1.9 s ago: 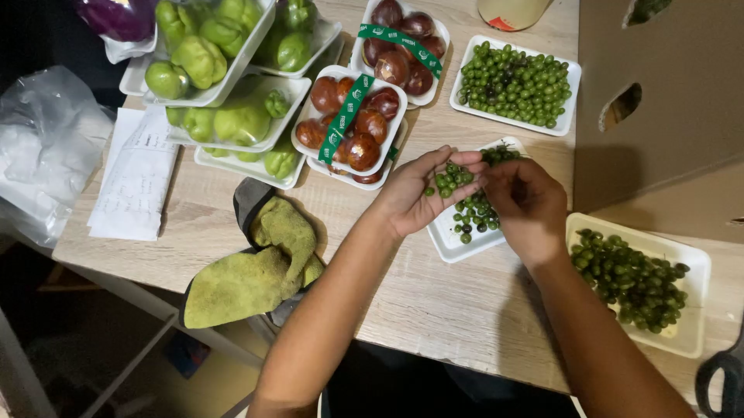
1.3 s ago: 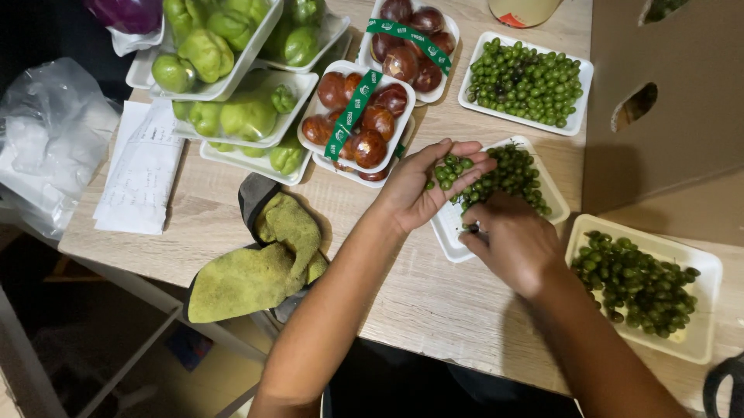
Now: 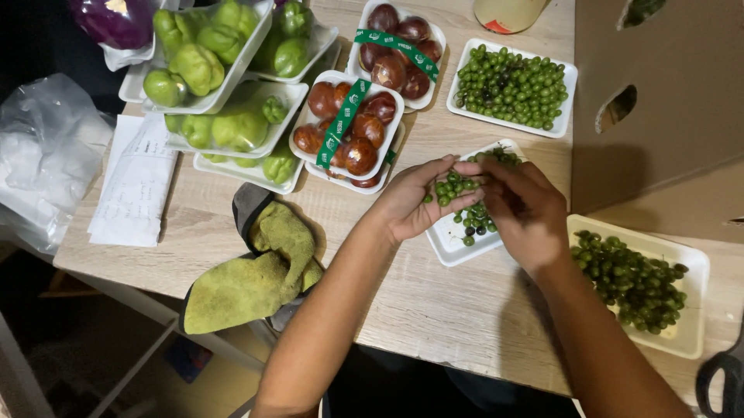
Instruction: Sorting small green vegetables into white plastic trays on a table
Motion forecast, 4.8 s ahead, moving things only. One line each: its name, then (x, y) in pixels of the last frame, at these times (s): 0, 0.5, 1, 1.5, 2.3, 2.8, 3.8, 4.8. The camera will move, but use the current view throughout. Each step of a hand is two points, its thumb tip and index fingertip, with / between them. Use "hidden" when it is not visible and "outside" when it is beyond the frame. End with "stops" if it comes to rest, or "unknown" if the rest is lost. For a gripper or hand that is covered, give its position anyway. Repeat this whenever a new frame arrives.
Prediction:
handful of small green berries: (452, 187) (439, 178) (437, 175) (437, 174) (437, 175) (439, 174) (438, 176) (464, 113)
left hand: (451, 156)/(477, 166) (440, 148)/(469, 151) (437, 146)/(465, 148) (437, 145)/(464, 148) (438, 145)/(465, 149) (438, 145)/(466, 148) (440, 147)/(468, 149) (464, 94)/(474, 83)
right hand: (487, 188)/(481, 164) (493, 223)/(480, 224) (468, 227)/(464, 220) (475, 224)/(474, 220) (466, 233)/(462, 218) (470, 224)/(451, 220) (487, 197)/(481, 191) (491, 191)/(492, 187)

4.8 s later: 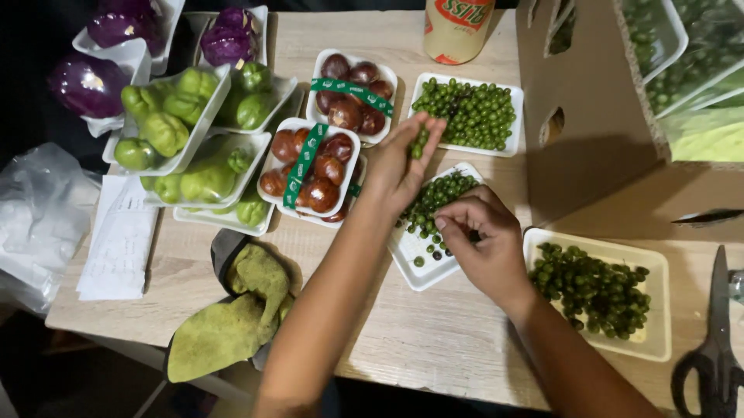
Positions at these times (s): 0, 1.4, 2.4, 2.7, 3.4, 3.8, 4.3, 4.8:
white foam tray of green berries: (439, 225) (439, 225) (436, 232) (441, 246) (441, 240) (427, 242) stops
left hand: (416, 125)/(424, 114) (426, 57)/(453, 51) (424, 75)/(447, 76) (447, 173)/(450, 171) (418, 138)/(418, 118) (391, 169)/(404, 154) (378, 174)/(401, 156) (358, 167)/(399, 155)
right hand: (439, 216)/(439, 213) (461, 205)/(460, 207) (481, 221)/(474, 194) (487, 223)/(476, 197) (488, 211)/(481, 191) (442, 218)/(432, 206) (399, 249)/(393, 236) (406, 236)/(407, 222)

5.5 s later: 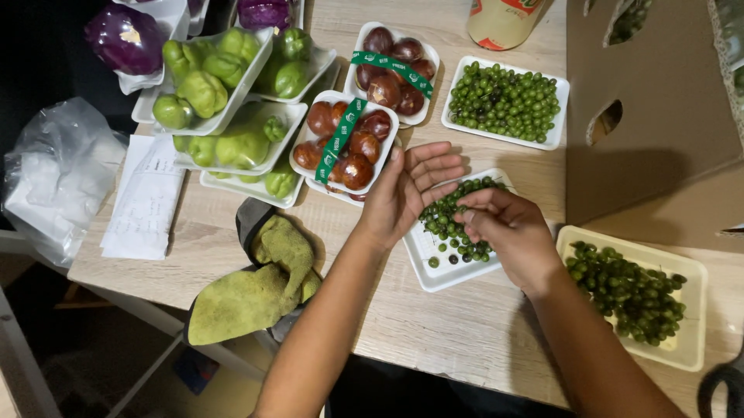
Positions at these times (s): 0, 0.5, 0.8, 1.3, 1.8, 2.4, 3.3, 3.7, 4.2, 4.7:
handful of small green berries: hidden hidden hidden (453, 220) (449, 191) (420, 181) stops
left hand: (396, 147)/(447, 144) (394, 146)/(442, 142) (391, 144)/(439, 141) (400, 148)/(448, 148) (427, 159)/(465, 170) (416, 156)/(445, 159) stops
right hand: (466, 215)/(462, 201) (438, 232)/(432, 219) (438, 227)/(431, 214) (458, 224)/(452, 211) (469, 201)/(471, 183) (452, 221)/(449, 210) (471, 229)/(456, 219) (455, 237)/(445, 224) (478, 233)/(463, 242) (453, 242)/(441, 239)

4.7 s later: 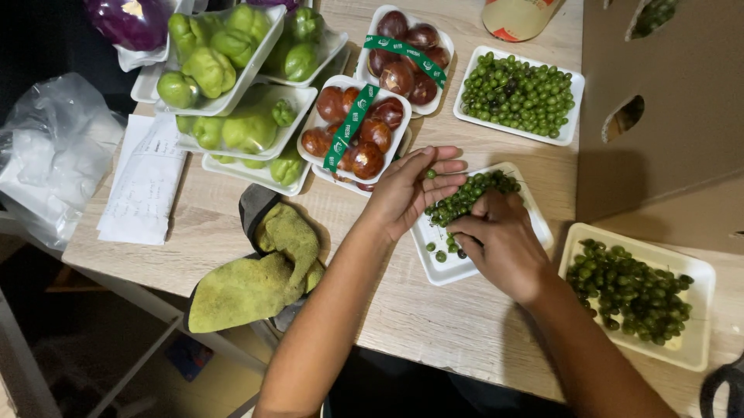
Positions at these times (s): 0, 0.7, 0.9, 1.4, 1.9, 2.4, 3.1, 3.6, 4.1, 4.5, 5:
handful of small green berries: (430, 173) (431, 175) (437, 179) (458, 190) hidden hidden (439, 176) (457, 189) (459, 188) (437, 175) (431, 177)
left hand: (432, 149)/(455, 151) (432, 152)/(454, 152) (439, 155)/(466, 156) (450, 164)/(481, 175) (444, 165)/(459, 154) (444, 164)/(460, 156) (439, 159)/(462, 158) (445, 160)/(474, 173) (452, 164)/(478, 173) (438, 158)/(460, 155) (438, 158)/(458, 154)
right hand: (462, 236)/(450, 232) (460, 239)/(458, 228) (472, 221)/(474, 208) (493, 195)/(495, 175) (482, 234)/(480, 234) (470, 234)/(464, 227) (467, 240)/(468, 230) (485, 205)/(485, 194) (489, 200)/(491, 200) (469, 215)/(466, 207) (478, 219)/(455, 220)

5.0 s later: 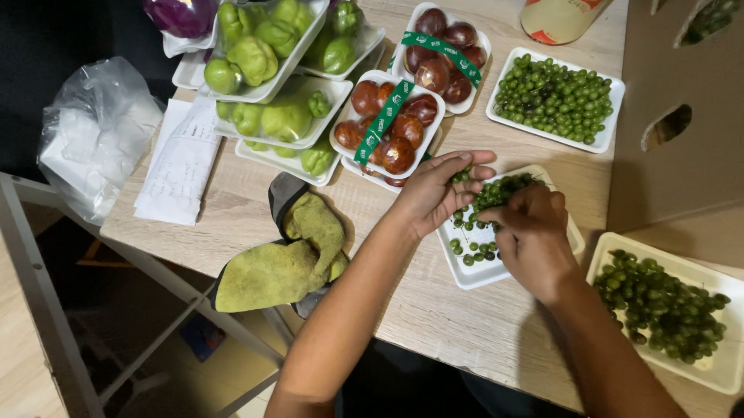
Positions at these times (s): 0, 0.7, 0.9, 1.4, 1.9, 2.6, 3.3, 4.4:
handful of small green berries: (460, 176) (461, 176) (461, 176) (475, 189) (476, 187) (463, 170) (464, 169) (465, 153)
left hand: (469, 158)/(489, 155) (469, 158)/(489, 155) (468, 159)/(488, 156) (478, 158)/(505, 174) (479, 161)/(505, 170) (462, 144)/(490, 147) (461, 143)/(488, 146) (449, 134)/(482, 127)
right hand: (506, 221)/(482, 221) (480, 233)/(471, 219) (481, 234)/(480, 222) (514, 206)/(515, 197) (516, 207)/(513, 198) (484, 217)/(471, 217) (460, 229)/(465, 221) (471, 215)/(471, 206)

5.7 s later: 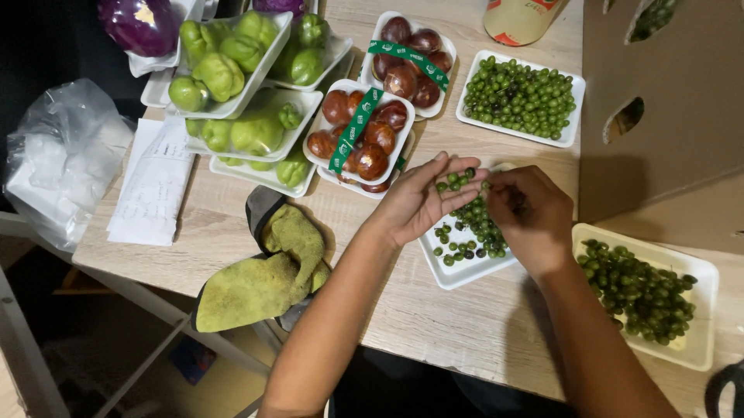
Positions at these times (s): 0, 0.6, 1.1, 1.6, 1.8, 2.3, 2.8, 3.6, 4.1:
handful of small green berries: (455, 180) (451, 178) (432, 181) (436, 177) (447, 185) (438, 175) stops
left hand: (444, 155)/(476, 162) (450, 163)/(471, 157) (438, 151)/(453, 155) (433, 152)/(456, 154) (442, 155)/(471, 163) (434, 148)/(461, 149) stops
right hand: (492, 190)/(491, 183) (493, 186)/(490, 184) (443, 223)/(442, 215) (461, 213)/(466, 203) (472, 197)/(479, 189) (490, 196)/(488, 189) (490, 210)/(474, 207) (481, 235)/(466, 239) (479, 236)/(459, 242)

